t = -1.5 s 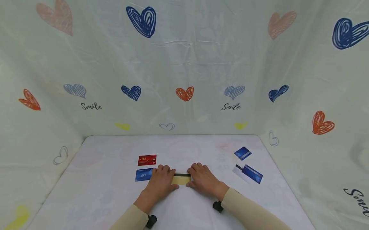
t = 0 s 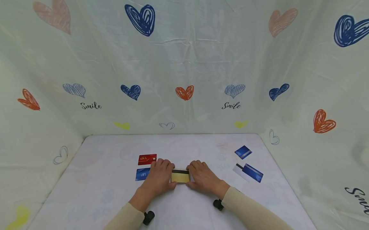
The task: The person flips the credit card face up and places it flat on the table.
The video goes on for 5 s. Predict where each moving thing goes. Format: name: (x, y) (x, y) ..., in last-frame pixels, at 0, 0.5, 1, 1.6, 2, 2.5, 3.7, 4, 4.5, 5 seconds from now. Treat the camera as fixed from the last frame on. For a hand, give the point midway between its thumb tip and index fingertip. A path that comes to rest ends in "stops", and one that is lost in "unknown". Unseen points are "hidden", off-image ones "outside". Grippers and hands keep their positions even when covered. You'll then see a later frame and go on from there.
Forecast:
yellow credit card: (180, 176) (182, 174) (183, 173) (179, 170) (179, 172) (181, 171) (178, 168) (179, 168) (177, 167) (173, 165)
left hand: (173, 178) (179, 175) (180, 175) (176, 173) (173, 175) (173, 174) (170, 171) (171, 174) (178, 182) (175, 181)
right hand: (185, 178) (183, 177) (181, 176) (182, 174) (185, 173) (186, 172) (184, 170) (184, 170) (184, 179) (179, 177)

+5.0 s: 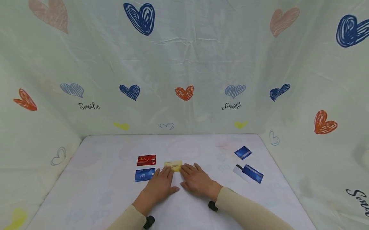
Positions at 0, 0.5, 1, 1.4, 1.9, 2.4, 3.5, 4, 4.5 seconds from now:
yellow credit card: (173, 166) (169, 161) stops
blue credit card: (253, 174) (253, 174) (253, 174) (253, 174) (253, 174) (253, 174) (212, 169) (192, 175) (185, 176)
left hand: (174, 182) (170, 177) stops
right hand: (179, 178) (174, 173) (172, 170) (173, 170) (181, 171) (215, 175) (204, 184) (182, 192) (176, 193)

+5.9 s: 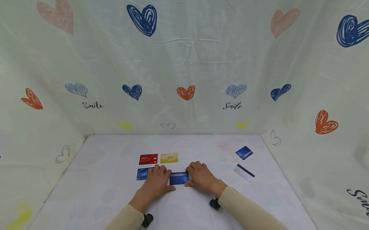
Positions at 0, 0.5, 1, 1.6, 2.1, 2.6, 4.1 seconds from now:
left hand: (171, 183) (171, 183) (171, 183) (171, 183) (171, 180) (174, 177) (179, 176)

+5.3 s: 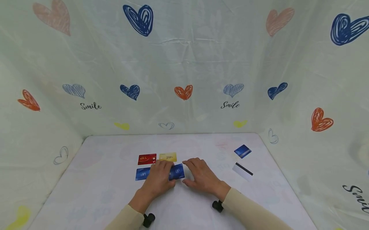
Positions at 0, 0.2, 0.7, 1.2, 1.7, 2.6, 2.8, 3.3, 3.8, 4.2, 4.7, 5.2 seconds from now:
blue credit card: (175, 172) (175, 173) (177, 174) (178, 173) (177, 174) (176, 173) (174, 173) (167, 171) stops
left hand: (173, 175) (172, 175) (172, 176) (170, 176) (169, 177) (175, 188) (175, 189) (170, 189) stops
right hand: (181, 174) (181, 174) (180, 175) (182, 174) (181, 175) (182, 182) (180, 183) (173, 181) (173, 181) unknown

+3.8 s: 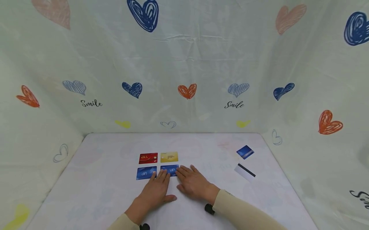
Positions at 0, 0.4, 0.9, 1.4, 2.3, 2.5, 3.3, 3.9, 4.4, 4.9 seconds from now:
white credit card with black stripe: (245, 172) (245, 172) (245, 172) (245, 172) (221, 171) (216, 173) (188, 185) stops

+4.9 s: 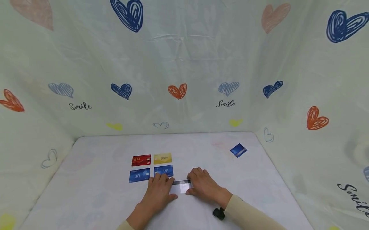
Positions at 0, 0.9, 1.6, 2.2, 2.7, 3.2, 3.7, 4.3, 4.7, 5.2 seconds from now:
white credit card with black stripe: (180, 187) (180, 186) (181, 184) (179, 183) (178, 185) (184, 182) (190, 172) stops
left hand: (174, 191) (175, 188) (181, 187) (175, 187) (172, 188) (175, 184) (181, 176) (182, 174) (182, 175) (190, 186)
right hand: (185, 188) (183, 188) (179, 187) (180, 186) (180, 185) (187, 183) (194, 174) (194, 172) (194, 172) (195, 181)

